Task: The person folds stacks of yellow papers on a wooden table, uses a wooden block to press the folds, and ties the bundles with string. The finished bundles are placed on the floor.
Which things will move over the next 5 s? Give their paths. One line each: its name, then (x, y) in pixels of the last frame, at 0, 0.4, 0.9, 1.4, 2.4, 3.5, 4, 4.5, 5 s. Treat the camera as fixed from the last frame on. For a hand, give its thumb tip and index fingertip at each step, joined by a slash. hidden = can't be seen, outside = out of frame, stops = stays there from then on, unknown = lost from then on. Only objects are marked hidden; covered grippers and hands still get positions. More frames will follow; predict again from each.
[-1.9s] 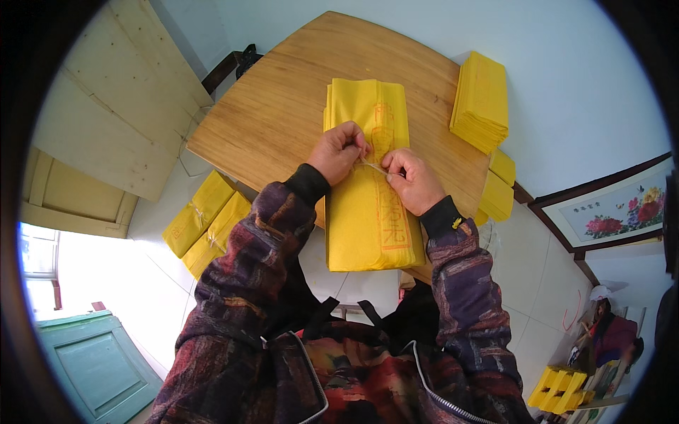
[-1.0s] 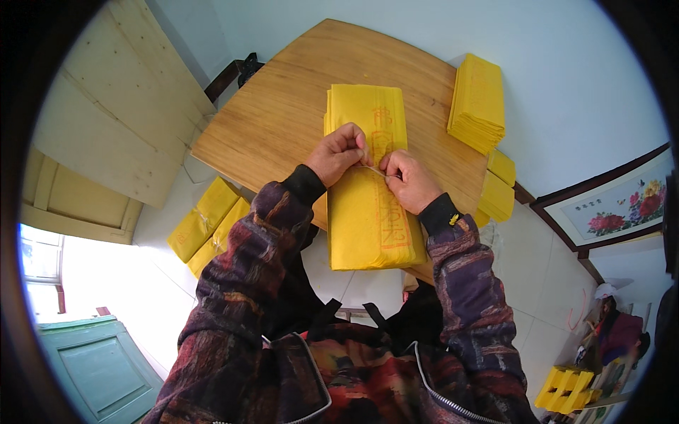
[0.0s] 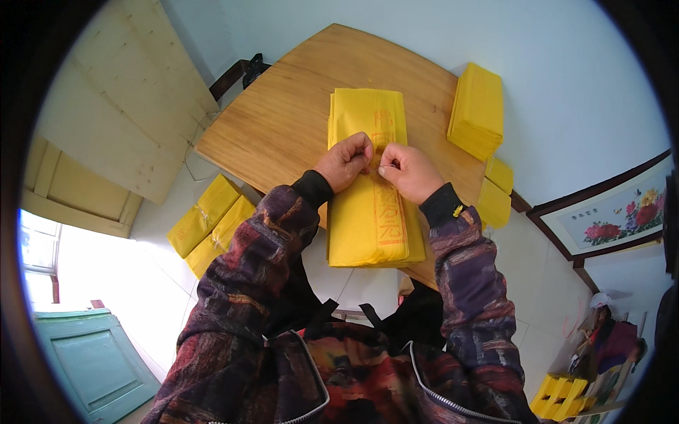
right hand: (384, 169)/(391, 169) (379, 158)/(384, 161) (378, 160)/(383, 161) (376, 159)/(380, 160) (372, 169)/(370, 164) (371, 169)/(376, 170) (372, 171)/(378, 171) stops

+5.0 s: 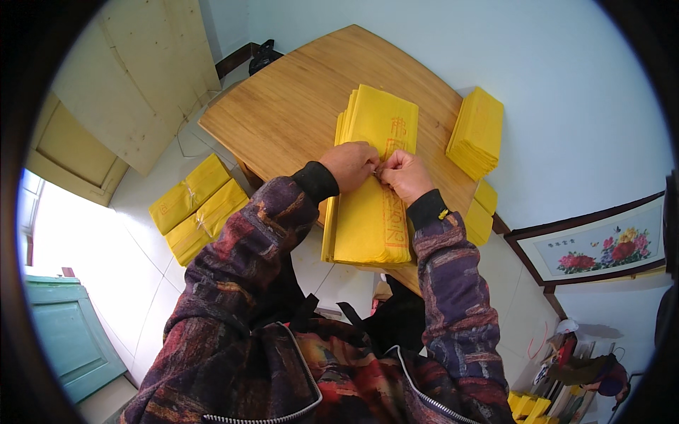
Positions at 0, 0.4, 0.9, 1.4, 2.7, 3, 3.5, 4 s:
bundle of folded yellow papers with red print: (375, 177) (375, 178) (374, 179) (372, 179) (366, 183) (374, 174) (381, 162) (381, 168)
left hand: (369, 168)/(370, 167) (371, 171)/(370, 167) (370, 172)/(367, 171) (372, 172)/(371, 171) (378, 173)/(379, 168) (370, 172)/(370, 165) (363, 151)/(364, 150) (352, 142)/(355, 137)
right hand: (380, 172)/(386, 172) (378, 174)/(384, 173) (378, 174)/(384, 174) (382, 172)/(385, 166) (385, 170)/(381, 164) (376, 170)/(374, 165) (377, 168)/(375, 158) (370, 164)/(371, 153)

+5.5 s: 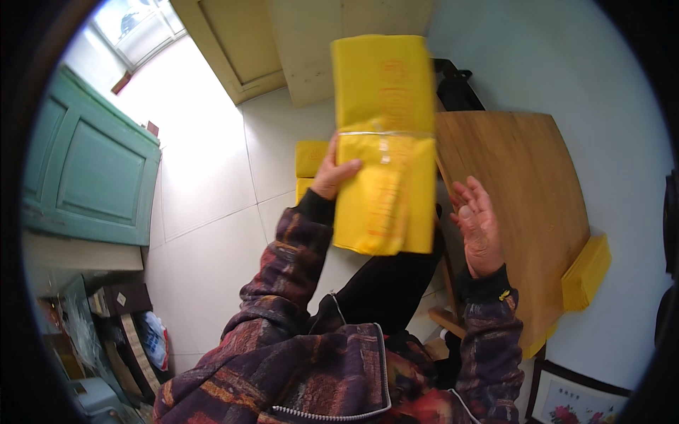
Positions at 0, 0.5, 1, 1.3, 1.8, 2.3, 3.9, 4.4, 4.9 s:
bundle of folded yellow papers with red print: (384, 144) (344, 183) (349, 178) (335, 184) (337, 175) (357, 179) stops
thin pale string: (384, 135) (346, 182) (355, 175) hidden hidden hidden hidden hidden (346, 176)
left hand: (361, 164)/(355, 131) (332, 192)/(327, 177) (344, 167)/(329, 146) (355, 172)/(343, 145) (348, 151)/(341, 131) (453, 200)/(471, 177) unknown
right hand: (468, 209)/(471, 183) (460, 283)/(460, 269) (448, 299)/(447, 288) (435, 305)/(436, 295) (436, 316)/(438, 305) (454, 331)/(456, 319) unknown

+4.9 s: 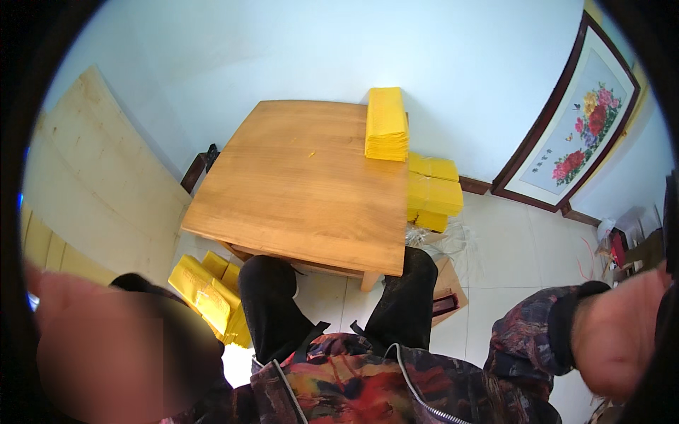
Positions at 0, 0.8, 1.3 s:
right hand: (638, 328)/(665, 259) (381, 197)/(388, 189) (398, 126)/(405, 136)

